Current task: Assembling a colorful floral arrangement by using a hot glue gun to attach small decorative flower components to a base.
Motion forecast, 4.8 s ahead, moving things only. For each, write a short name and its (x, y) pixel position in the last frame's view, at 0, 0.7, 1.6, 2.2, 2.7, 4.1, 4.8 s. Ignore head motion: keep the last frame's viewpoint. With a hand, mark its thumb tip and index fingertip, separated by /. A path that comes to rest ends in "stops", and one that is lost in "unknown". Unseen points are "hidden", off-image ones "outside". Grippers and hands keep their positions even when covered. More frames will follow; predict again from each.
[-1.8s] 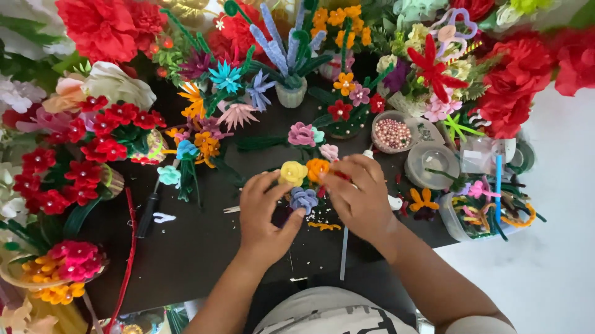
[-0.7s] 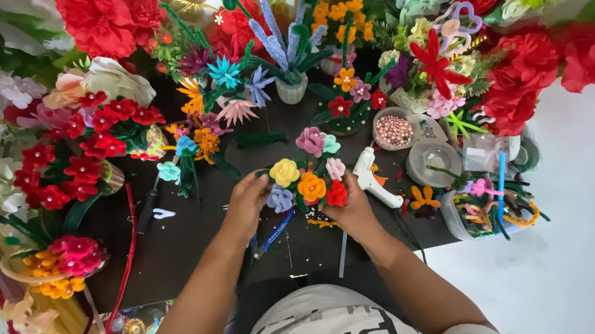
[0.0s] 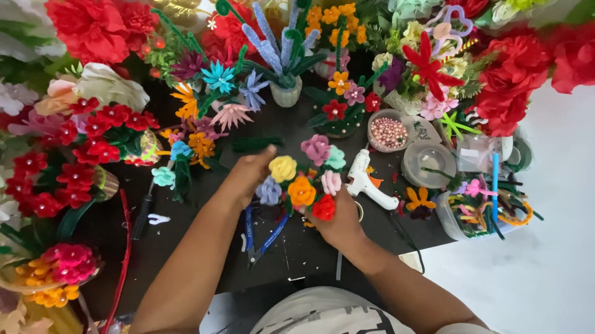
multicolored pipe-cleaner flower arrangement in pink pot: (303, 178) (310, 158) stops
dark green pipe-cleaner leaf: (217, 165) (212, 174) (271, 256) (289, 246) (301, 239) (319, 228) (322, 229)
white hot glue gun: (362, 181) (362, 181) (362, 181) (362, 181) (360, 186) (379, 239) (378, 241)
left hand: (270, 151)/(272, 167) (225, 191)/(231, 176) (243, 223)/(250, 218) (317, 259)/(313, 270) (302, 232)/(309, 227) (313, 221)/(304, 211) (311, 222)/(305, 214)
right hand: (302, 208)/(324, 181) (329, 202)/(341, 181) (314, 241)/(308, 236) (324, 257)/(333, 253) (361, 199)/(370, 172) (356, 238)/(372, 253) (360, 241)/(375, 257)

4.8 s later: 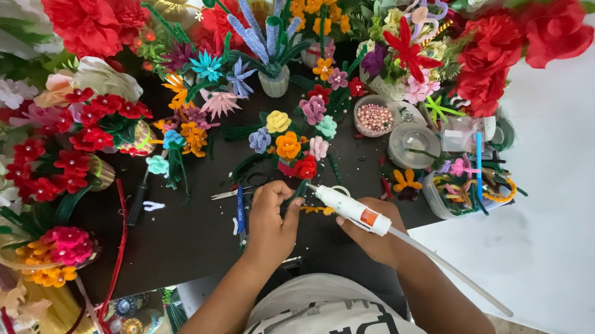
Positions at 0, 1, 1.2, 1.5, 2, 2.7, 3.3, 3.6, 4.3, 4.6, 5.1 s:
dark green pipe-cleaner leaf: (297, 194) (295, 193) (296, 190) (301, 185) (303, 177) (287, 190) (333, 232) (326, 240) (328, 182) (329, 175) (339, 182)
white hot glue gun: (356, 211) (359, 211) (362, 208) (366, 196) (364, 190) (352, 168) (363, 160) stops
left hand: (295, 199)/(289, 192) (291, 202)/(284, 196) (292, 198)/(283, 193) (297, 193)/(289, 189) (297, 184)/(299, 188) (293, 200)/(277, 203) (329, 219)/(321, 207) (325, 229)/(309, 204) (308, 166)/(254, 140) (296, 160)/(255, 134) (299, 155)/(283, 133)
right hand: (341, 214)/(356, 229) (346, 211)/(364, 228) (345, 209)/(365, 225) (353, 199)/(367, 215) (346, 201)/(359, 209) (351, 187)/(365, 171) (334, 209)/(354, 220) (325, 219)/(326, 218) (315, 176)/(320, 168) (310, 167)/(314, 161) (323, 174)/(327, 169)

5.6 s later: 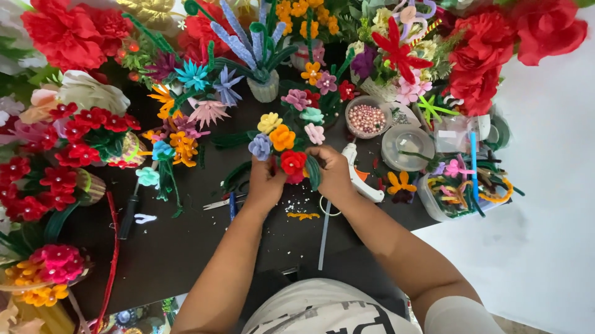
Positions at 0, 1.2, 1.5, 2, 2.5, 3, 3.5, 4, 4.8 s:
multicolored pipe-cleaner flower arrangement in pink pot: (288, 137) (286, 137) (286, 138) (284, 141) (285, 143) (289, 142) (292, 144) (291, 143) (291, 155)
dark green pipe-cleaner leaf: (313, 171) (306, 176) (303, 179) (301, 182) (301, 185) (309, 182) (304, 190) (304, 189) (286, 210)
left hand: (290, 162)/(280, 138) (293, 162)/(294, 156) (292, 164)/(290, 153) (290, 166)/(282, 147) (289, 176)/(282, 166) (290, 170)/(293, 167) (292, 169)/(288, 157) (290, 169)/(287, 154) (286, 189)/(272, 188)
right hand: (301, 160)/(303, 153) (296, 166)/(300, 155) (295, 170)/(297, 161) (302, 167)/(300, 167) (309, 167)/(300, 164) (303, 170)/(299, 164) (311, 172)/(304, 172) (312, 171)/(308, 174) (289, 198)/(282, 194)

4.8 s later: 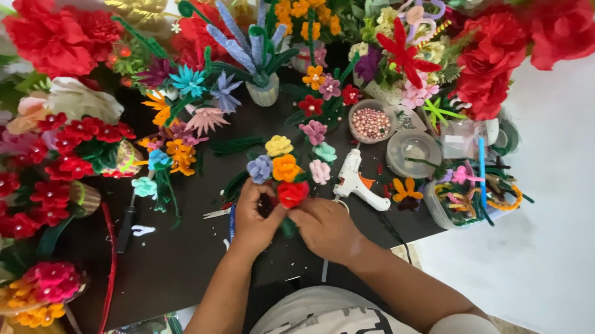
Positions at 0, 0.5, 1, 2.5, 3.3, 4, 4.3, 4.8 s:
multicolored pipe-cleaner flower arrangement in pink pot: (293, 165) (286, 175) (288, 174) (292, 150) (281, 119) (313, 133) (298, 121) (299, 112)
dark green pipe-cleaner leaf: (289, 225) (280, 218) (281, 208) (294, 190) (284, 161) (296, 177) (287, 160) (286, 153)
left hand: (288, 200)/(273, 199) (272, 205)/(264, 192) (287, 215)/(249, 173) (261, 137)/(267, 144) (257, 191)/(249, 162) (266, 195)/(256, 179) (256, 174)/(254, 159) (270, 171)/(277, 170)
right hand: (292, 213)/(285, 208) (296, 216)/(291, 200) (301, 219)/(291, 203) (305, 182)/(322, 164) (285, 168)/(288, 149) (301, 180)/(317, 180) (281, 171)/(294, 168) (275, 163)/(277, 147)

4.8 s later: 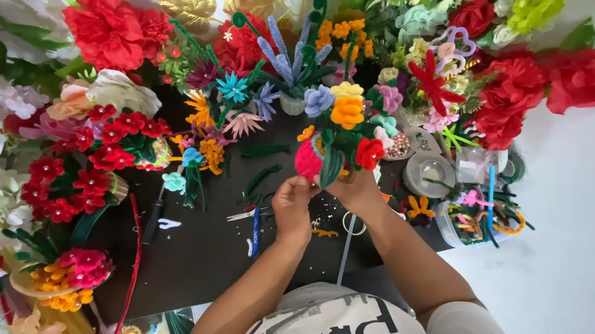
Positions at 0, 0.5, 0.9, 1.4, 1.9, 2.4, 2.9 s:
multicolored pipe-cleaner flower arrangement in pink pot: (348, 130) (354, 126) (351, 129) (323, 160) (322, 173) (323, 176) (329, 182)
dark green pipe-cleaner leaf: (331, 166) (337, 164) (333, 172) (301, 184) hidden hidden hidden
left hand: (303, 179)/(308, 179) (332, 196)/(320, 185) (297, 181)/(309, 176) (293, 189)/(292, 180) (280, 175)/(283, 167) (319, 197)/(316, 176) (335, 175)/(350, 158)
right hand: (320, 175)/(322, 160) (322, 175)/(326, 156) (320, 182)/(326, 162) (307, 197)/(329, 191) (303, 204)/(318, 203) (310, 210)/(316, 201) (323, 200)/(321, 182)

